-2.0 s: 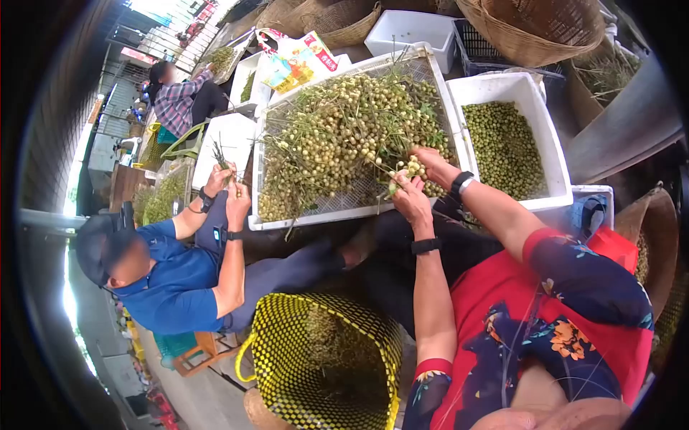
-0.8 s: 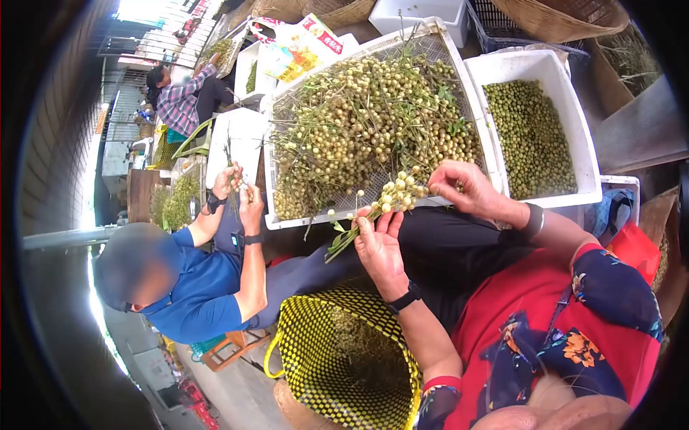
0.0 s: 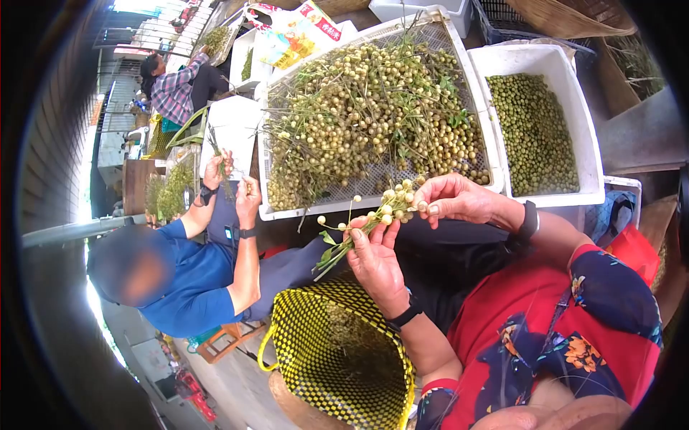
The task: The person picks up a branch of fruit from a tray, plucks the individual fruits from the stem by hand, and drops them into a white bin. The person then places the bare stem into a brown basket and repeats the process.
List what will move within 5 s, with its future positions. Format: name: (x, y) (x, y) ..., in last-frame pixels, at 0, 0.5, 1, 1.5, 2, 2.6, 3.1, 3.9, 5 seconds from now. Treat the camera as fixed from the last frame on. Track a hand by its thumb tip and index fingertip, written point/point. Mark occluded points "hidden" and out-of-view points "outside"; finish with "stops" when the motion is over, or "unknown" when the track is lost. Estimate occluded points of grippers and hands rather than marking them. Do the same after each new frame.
leafy green fruit branch: (375, 219) (375, 225) (377, 228) (387, 222) (385, 229) (383, 217) (398, 215) (416, 213) (400, 208)
small pale round fruit: (422, 205) (500, 404) hidden hidden hidden hidden hidden hidden hidden
left hand: (353, 231)/(363, 219) (354, 236)/(363, 220) (365, 234)/(373, 220) (390, 215)/(398, 207) (382, 217)/(397, 220) (366, 205)/(382, 208) (391, 199)/(401, 206) (400, 186)/(415, 195) (368, 184)/(385, 190)
right hand: (431, 210)/(421, 208) (512, 398)/(481, 413) (424, 235)/(422, 235) (412, 197)/(413, 203) (410, 227)/(414, 222) (440, 215)/(438, 228) (419, 216)/(426, 213) (433, 150)/(419, 146) (422, 184)/(404, 196)

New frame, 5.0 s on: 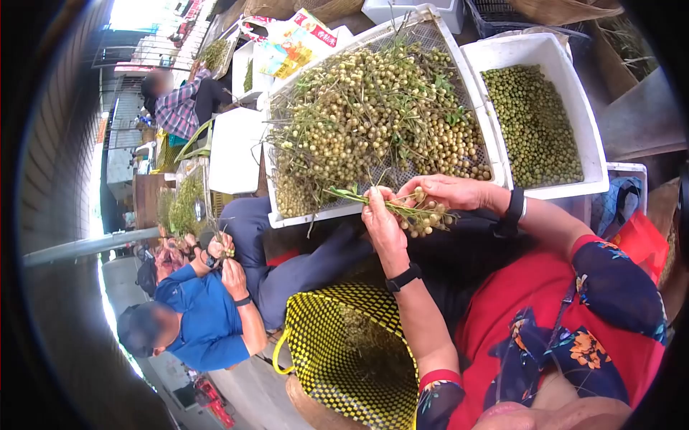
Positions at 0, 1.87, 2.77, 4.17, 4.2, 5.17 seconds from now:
leafy green fruit branch: (401, 211) hidden hidden (392, 165) (391, 165) (388, 169)
left hand: (368, 189)/(385, 194) (430, 152)/(439, 152) (425, 142)/(426, 139) (397, 149)/(403, 148) (398, 150)/(404, 148) (386, 154)/(391, 151)
right hand: (419, 186)/(403, 198) (460, 141)/(453, 136) (436, 147)/(430, 158) (439, 137)/(436, 129) (438, 136)/(435, 127) (424, 145)/(426, 144)

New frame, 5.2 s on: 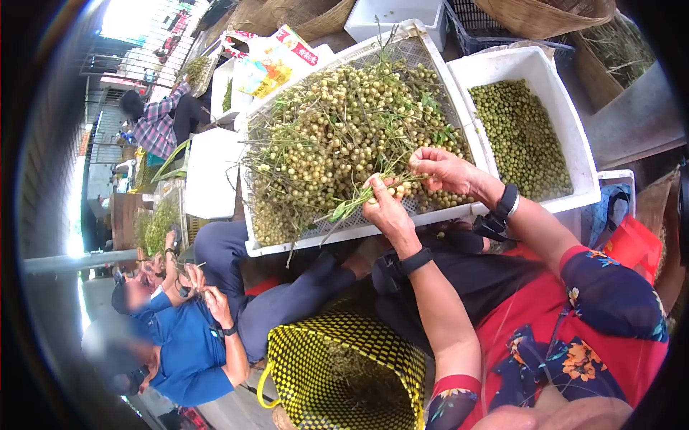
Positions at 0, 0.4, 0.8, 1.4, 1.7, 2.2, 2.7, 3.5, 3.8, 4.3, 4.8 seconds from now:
leafy green fruit branch: (375, 193) (361, 201) (368, 193) (361, 199) (366, 193) (385, 180) (380, 185) (376, 187) (375, 186) (370, 187) (345, 236)
left hand: (372, 177)/(377, 174) (356, 185)/(362, 182) (360, 179)/(371, 177) (356, 182)/(363, 178) (364, 176)/(367, 168) (393, 167)/(394, 161) (375, 174)/(387, 168) (369, 179)/(380, 171) (376, 178)/(390, 172) (373, 181)/(382, 167) (345, 234)/(358, 219)
right hand: (413, 166)/(415, 165) (424, 168)/(420, 162) (414, 167)/(405, 166) (426, 177)/(433, 172) (412, 182)/(404, 168) (400, 176)/(392, 168) (404, 187)/(406, 185) (400, 175)/(398, 172) (401, 178)/(389, 178) (415, 174)/(405, 164) (399, 199)/(404, 197)

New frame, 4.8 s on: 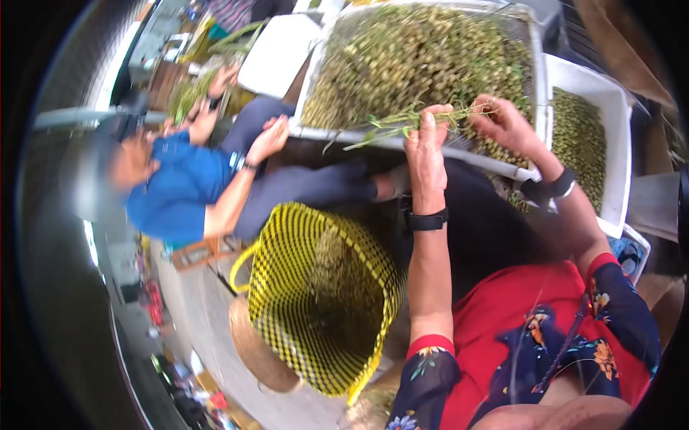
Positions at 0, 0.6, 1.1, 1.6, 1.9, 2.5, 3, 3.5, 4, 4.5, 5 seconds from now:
leafy green fruit branch: (415, 121) (371, 204) hidden hidden hidden hidden hidden hidden hidden hidden hidden
thin brown fruit twig: hidden hidden hidden hidden hidden hidden (457, 79) (447, 99) (442, 115) (476, 77) (498, 75)
dark fruit twig: hidden hidden hidden hidden hidden hidden hidden (447, 93) (526, 36) (475, 67) hidden
left hand: (422, 113)/(436, 109) (382, 227)/(376, 227) (399, 203)/(395, 197) (438, 118)/(422, 111) (439, 108)/(435, 114) (451, 115)/(442, 116) (479, 100)/(459, 78) (458, 110)/(452, 107) (443, 109)/(448, 109) (489, 72)/(483, 67) (480, 56)/(490, 66)
right hand: (474, 116)/(478, 118) (497, 135)/(501, 135) (505, 103)/(506, 98) (455, 96)/(457, 96) (469, 114)/(470, 116) (449, 128)/(447, 99) (467, 85)/(475, 82) (457, 102)/(469, 101) (524, 25)/(518, 45) (498, 62)/(505, 68) (530, 90)/(514, 96)

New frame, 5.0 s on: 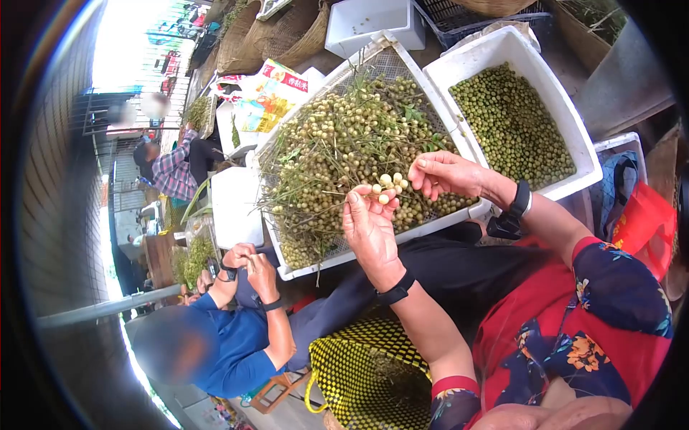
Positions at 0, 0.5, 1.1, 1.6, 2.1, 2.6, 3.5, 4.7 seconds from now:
thin brown fruit twig: (377, 192) (385, 192) (369, 201) (357, 212) (361, 224) (343, 310) hidden hidden
left hand: (350, 195)/(367, 188) (385, 183)/(398, 179) (364, 195)/(377, 189) (367, 199)/(380, 193) (368, 211)/(382, 204) (359, 305)/(360, 303) (382, 207)/(384, 205) (363, 224)/(370, 216)
right hand: (419, 161)/(411, 178) (414, 175)/(412, 177) (422, 152)/(406, 164) (408, 183)/(402, 168) (395, 206)/(396, 203) (402, 207)/(401, 203) (400, 203)/(394, 202) (427, 230)/(430, 229)

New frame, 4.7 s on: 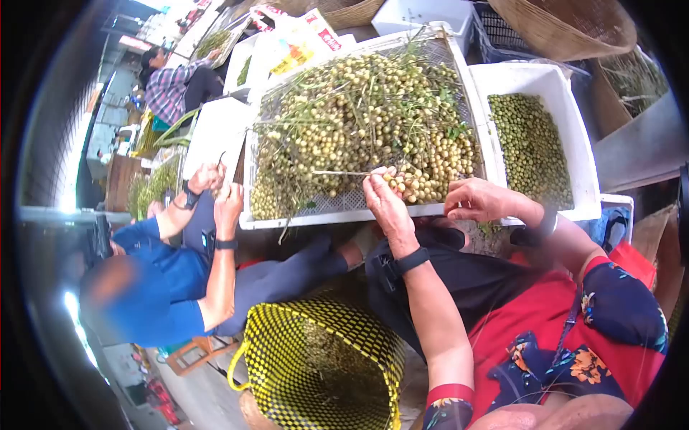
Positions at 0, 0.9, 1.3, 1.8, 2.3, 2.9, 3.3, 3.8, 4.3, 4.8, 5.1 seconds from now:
pale stem with dense fruit cluster: (388, 180) (392, 185) (418, 173) (414, 170) (404, 158) (406, 157) (413, 158) (410, 170) (406, 180) (412, 168) (425, 168)
left hand: (372, 175)/(382, 170) (354, 171)/(367, 170) (371, 141)/(383, 143) (379, 145)/(395, 145) (384, 152)/(392, 150) (402, 156)/(403, 156) (411, 158)/(412, 157) (400, 162)/(403, 158) (407, 172)/(407, 173) (400, 161)/(404, 157) (425, 160)/(431, 159)
right hand: (447, 198)/(447, 200) (427, 155)/(433, 166) (430, 160)/(414, 158) (431, 161)/(421, 159) (451, 139)/(450, 137) (431, 160)/(432, 158) (433, 160)/(432, 153) (486, 130)/(487, 125) (483, 147)/(481, 146) (444, 144)/(421, 161) (442, 148)/(438, 155)

